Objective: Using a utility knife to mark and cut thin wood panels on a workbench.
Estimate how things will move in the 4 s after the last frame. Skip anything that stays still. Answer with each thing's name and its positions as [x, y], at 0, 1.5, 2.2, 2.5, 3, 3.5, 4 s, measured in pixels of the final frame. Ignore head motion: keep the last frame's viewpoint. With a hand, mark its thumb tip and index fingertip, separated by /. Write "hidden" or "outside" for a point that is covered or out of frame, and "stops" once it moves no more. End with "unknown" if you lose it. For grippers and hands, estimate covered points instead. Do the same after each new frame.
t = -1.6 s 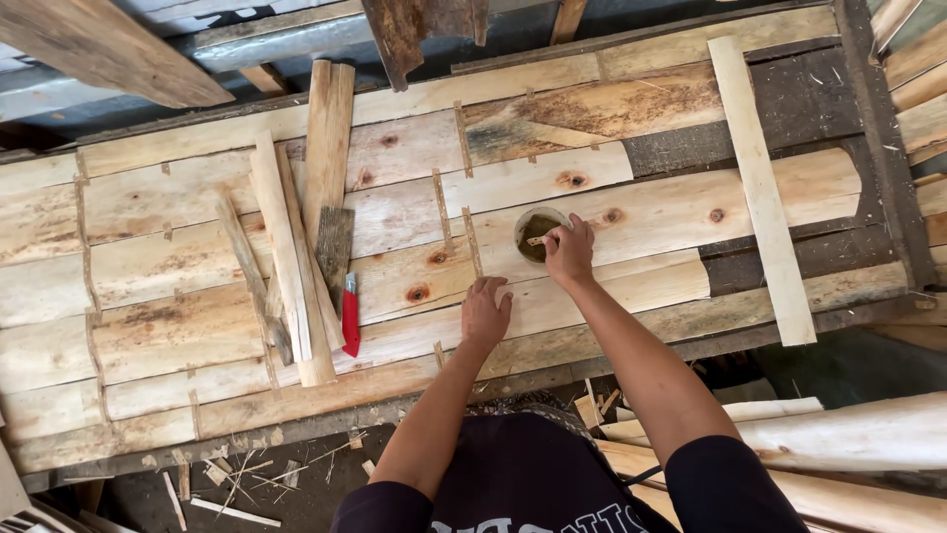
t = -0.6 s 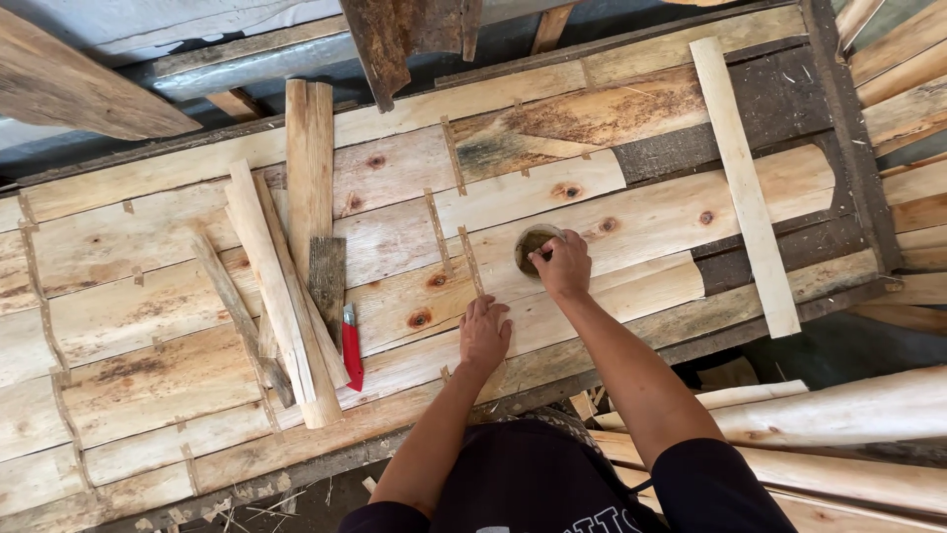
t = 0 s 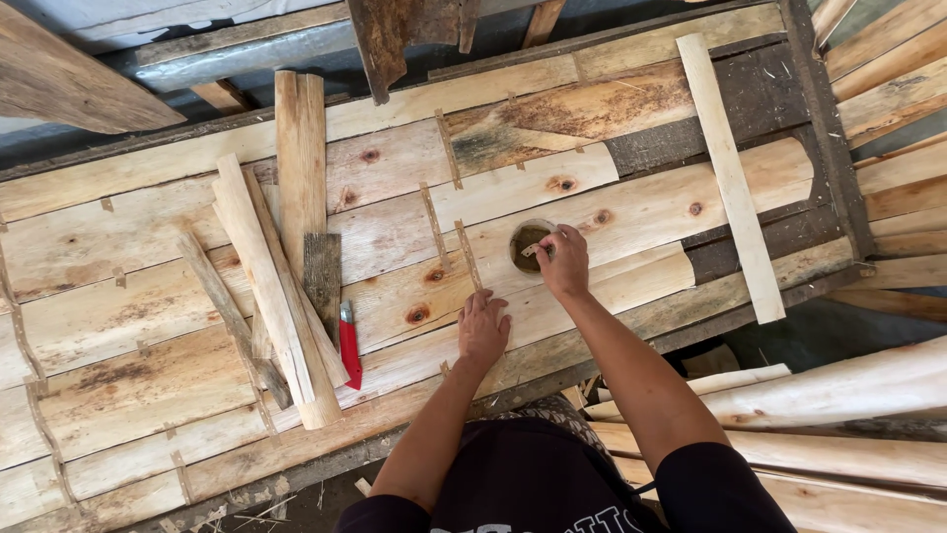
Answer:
left hand: [508, 320]/[505, 305] [567, 213]/[556, 193] [536, 178]/[523, 146] [537, 177]/[523, 149] [547, 181]/[525, 149] [543, 186]/[527, 159] [544, 190]/[532, 164]
right hand: [535, 249]/[544, 247] [572, 153]/[577, 147] [556, 133]/[556, 116] [555, 134]/[556, 107] [554, 137]/[553, 119] [554, 135]/[555, 123] [584, 140]/[583, 122]

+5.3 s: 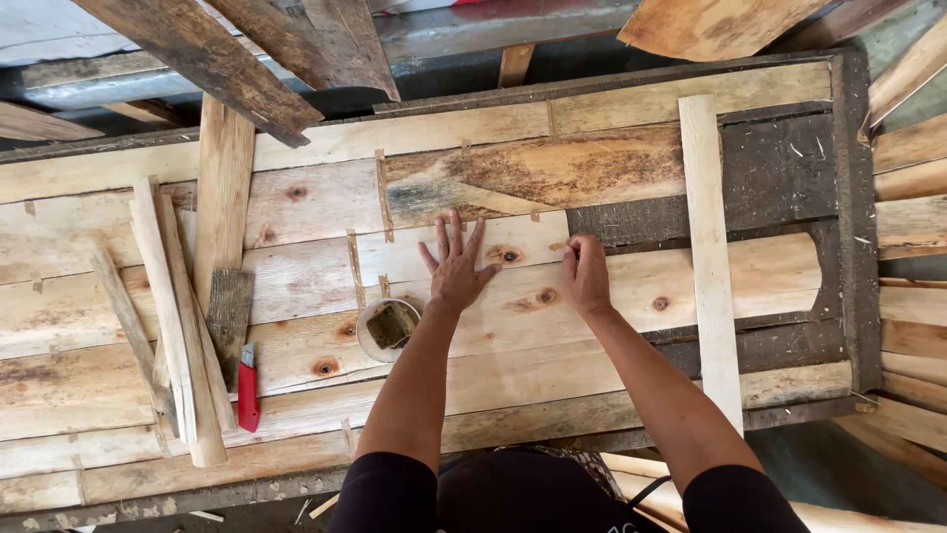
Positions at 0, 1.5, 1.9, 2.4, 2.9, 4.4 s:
small strip of brown tape: [558, 246] [532, 236] [512, 303] [510, 309] [516, 293] [493, 255]
left hand: [503, 266]/[481, 218] [503, 264]/[483, 212] [499, 264]/[481, 213] [496, 261]/[481, 210] [498, 266]/[491, 224] [482, 279]/[477, 246]
right hand: [568, 246]/[573, 243] [544, 236]/[549, 220] [523, 303]/[527, 297] [520, 312]/[523, 307] [523, 294]/[528, 291] [499, 263]/[504, 261]

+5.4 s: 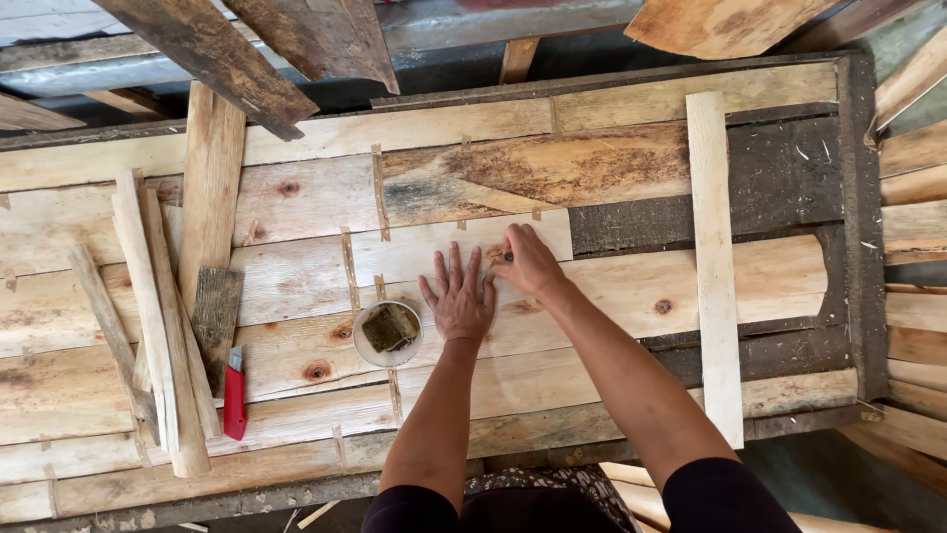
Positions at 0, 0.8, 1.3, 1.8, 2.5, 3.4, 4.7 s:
left hand: [488, 278]/[476, 248] [492, 277]/[472, 243] [491, 278]/[469, 241] [492, 282]/[470, 243] [481, 285]/[474, 241] [538, 385]/[521, 339] [537, 390]/[513, 338]
right hand: [491, 268]/[507, 247] [495, 267]/[510, 245] [492, 270]/[510, 248] [489, 269]/[511, 252] [488, 275]/[508, 242] [486, 277]/[507, 247] [519, 366]/[527, 315]

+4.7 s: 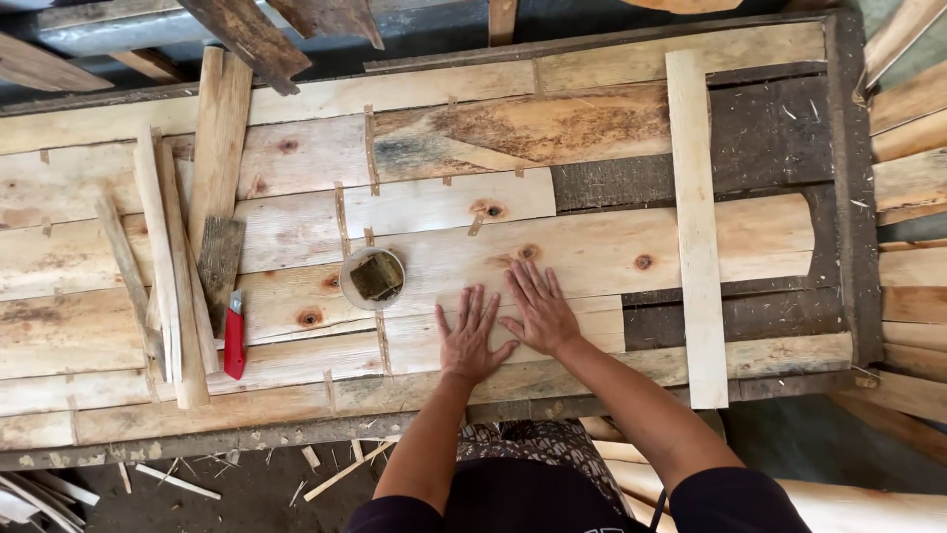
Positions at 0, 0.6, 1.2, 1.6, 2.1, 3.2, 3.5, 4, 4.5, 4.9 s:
red utility knife: [234, 338] [234, 338] [234, 338] [234, 338] [234, 338] [251, 315] [284, 325] [480, 342] [564, 347] [611, 338]
left hand: [517, 343]/[495, 294] [517, 345]/[498, 296] [518, 348]/[500, 294] [490, 336]/[485, 302] [374, 356]/[371, 351] [255, 338]/[251, 331] [288, 347]/[284, 347] [479, 348]/[476, 346] [562, 348]/[554, 349] [596, 345]/[590, 344]
right hand: [500, 320]/[509, 272] [497, 321]/[510, 269] [507, 310]/[515, 266] [505, 309]/[516, 266] [472, 320]/[474, 296] [353, 366]/[368, 362] [378, 361]/[394, 362] [492, 371]/[499, 355] [566, 385]/[578, 353] [601, 350]/[613, 341]

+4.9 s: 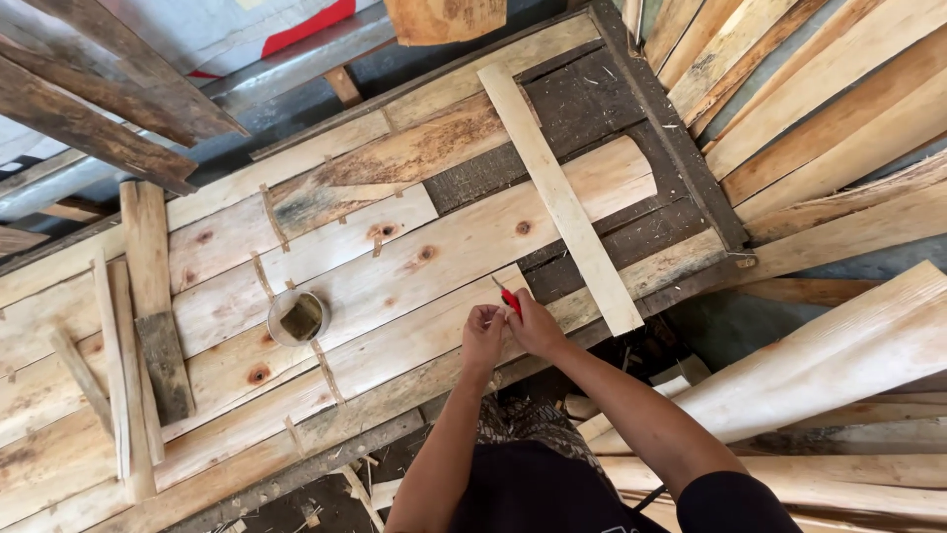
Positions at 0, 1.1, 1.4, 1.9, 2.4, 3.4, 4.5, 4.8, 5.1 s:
red utility knife: [511, 299] [526, 255] [550, 232] [576, 229] [635, 204] [645, 184] stops
long straight pale wood strip: [559, 198] [559, 198] [545, 184] [574, 181] [640, 166] [649, 144] stops
left hand: [502, 311]/[500, 313] [498, 244]/[498, 238] [525, 235]/[527, 225] [553, 225]/[554, 203] [596, 198]/[601, 171] [625, 169]/[629, 141] stops
right hand: [505, 312]/[514, 302] [521, 263]/[537, 248] [545, 245]/[564, 225] [578, 240]/[592, 217] [638, 216]/[652, 197] [645, 196]/[662, 175] stops

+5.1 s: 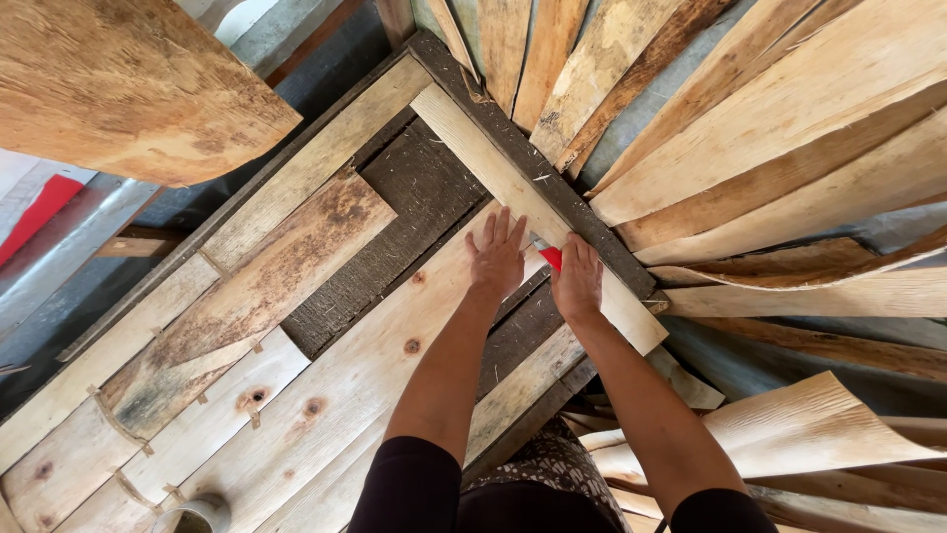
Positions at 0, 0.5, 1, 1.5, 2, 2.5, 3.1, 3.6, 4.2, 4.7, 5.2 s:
red utility knife: [552, 256] [554, 255] [561, 255] [578, 275] [564, 269] [561, 273] [557, 274] [557, 273] [560, 271] [559, 269] [571, 258]
left hand: [519, 254]/[522, 216] [519, 256]/[520, 214] [522, 256]/[515, 211] [535, 251]/[506, 205] [528, 251]/[504, 206] [528, 252]/[514, 203] [528, 251]/[514, 203] [527, 250]/[516, 204] [523, 252]/[514, 204] [505, 250]/[501, 205] [525, 256]/[514, 214]
right hand: [553, 270]/[562, 250] [555, 266]/[564, 247] [556, 259]/[571, 236] [565, 275]/[585, 269] [554, 282]/[573, 249] [561, 290]/[570, 254] [561, 291]/[566, 261] [559, 291]/[565, 260] [560, 287]/[566, 258] [554, 279]/[565, 257] [567, 264]/[570, 243]

